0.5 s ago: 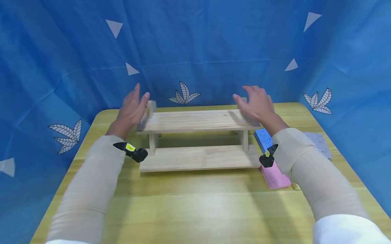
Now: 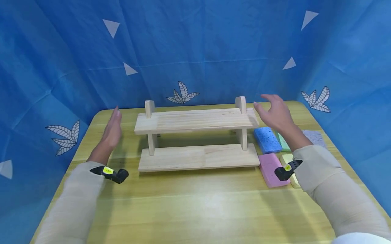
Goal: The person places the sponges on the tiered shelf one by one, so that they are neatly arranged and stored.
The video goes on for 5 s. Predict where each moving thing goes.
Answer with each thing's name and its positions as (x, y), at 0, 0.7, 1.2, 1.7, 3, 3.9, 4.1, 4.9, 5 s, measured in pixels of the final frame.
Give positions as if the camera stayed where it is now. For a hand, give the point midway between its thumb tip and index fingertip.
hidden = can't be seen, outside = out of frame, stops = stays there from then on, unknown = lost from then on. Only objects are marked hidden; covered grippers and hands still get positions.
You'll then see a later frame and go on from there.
yellow sponge: (327, 177) (327, 177) (327, 177) (327, 177) (326, 178) (329, 177) (329, 176) (312, 162) (309, 160)
left hand: (120, 109) (138, 143) (142, 151) (147, 153) stops
right hand: (259, 99) (297, 127) (320, 147) (342, 166) (335, 182) (340, 181) (341, 180) (323, 167) (319, 165)

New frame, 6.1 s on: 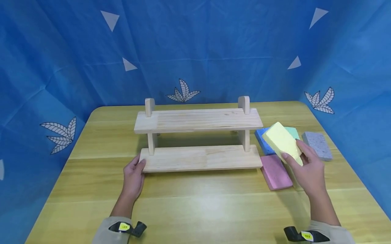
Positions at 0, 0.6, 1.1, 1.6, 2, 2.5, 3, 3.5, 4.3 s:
yellow sponge: (283, 142) (266, 135) (254, 128) (244, 126) (242, 125) (235, 125) (230, 124) (220, 123) (199, 122)
right hand: (291, 146) (273, 139) (262, 132) (252, 127) (249, 126) (242, 125) (237, 124) (226, 122) (205, 121)

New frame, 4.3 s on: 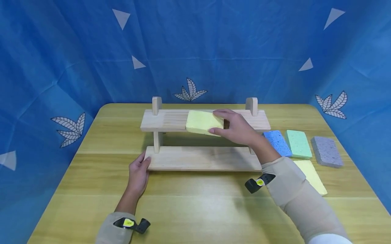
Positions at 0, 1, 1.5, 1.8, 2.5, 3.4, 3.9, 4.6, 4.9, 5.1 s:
yellow sponge: (205, 123) (182, 123) (171, 123) (164, 123) (160, 120) stops
right hand: (211, 121) (189, 121) (178, 121) (171, 121) (167, 118) (172, 118) (180, 117) (196, 114) (205, 114) (211, 114)

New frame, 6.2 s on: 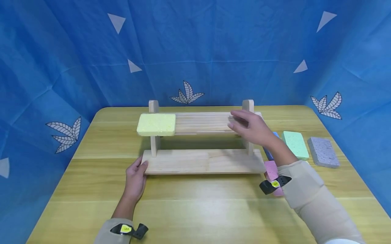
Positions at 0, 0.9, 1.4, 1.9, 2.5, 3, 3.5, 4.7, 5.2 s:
right hand: (230, 118) (246, 119) (255, 119) (266, 121) (288, 127) (306, 132) (319, 138) (333, 152) (330, 156)

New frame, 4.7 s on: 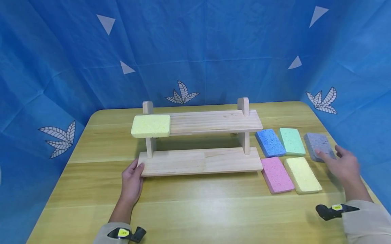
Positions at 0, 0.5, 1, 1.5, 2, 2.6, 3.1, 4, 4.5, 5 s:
gray-purple sponge: (320, 147) (320, 147) (320, 146) (320, 147) (322, 148) (321, 143) (316, 137) (306, 122) (291, 116) (275, 114)
right hand: (329, 147) (326, 151) (324, 151) (327, 152) (330, 152) (329, 148) (324, 142) (316, 129) (305, 123) (288, 121)

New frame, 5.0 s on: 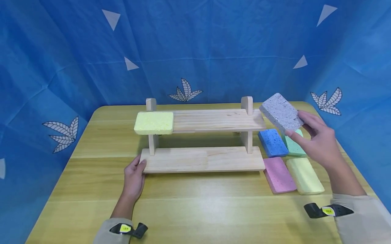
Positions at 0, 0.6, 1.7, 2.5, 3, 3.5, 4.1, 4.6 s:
gray-purple sponge: (282, 114) (261, 114) (231, 120) (221, 120) (215, 120) (207, 120) (200, 121) (195, 121)
right hand: (292, 121) (272, 122) (242, 124) (233, 122) (227, 121) (219, 119) (211, 119) (206, 119)

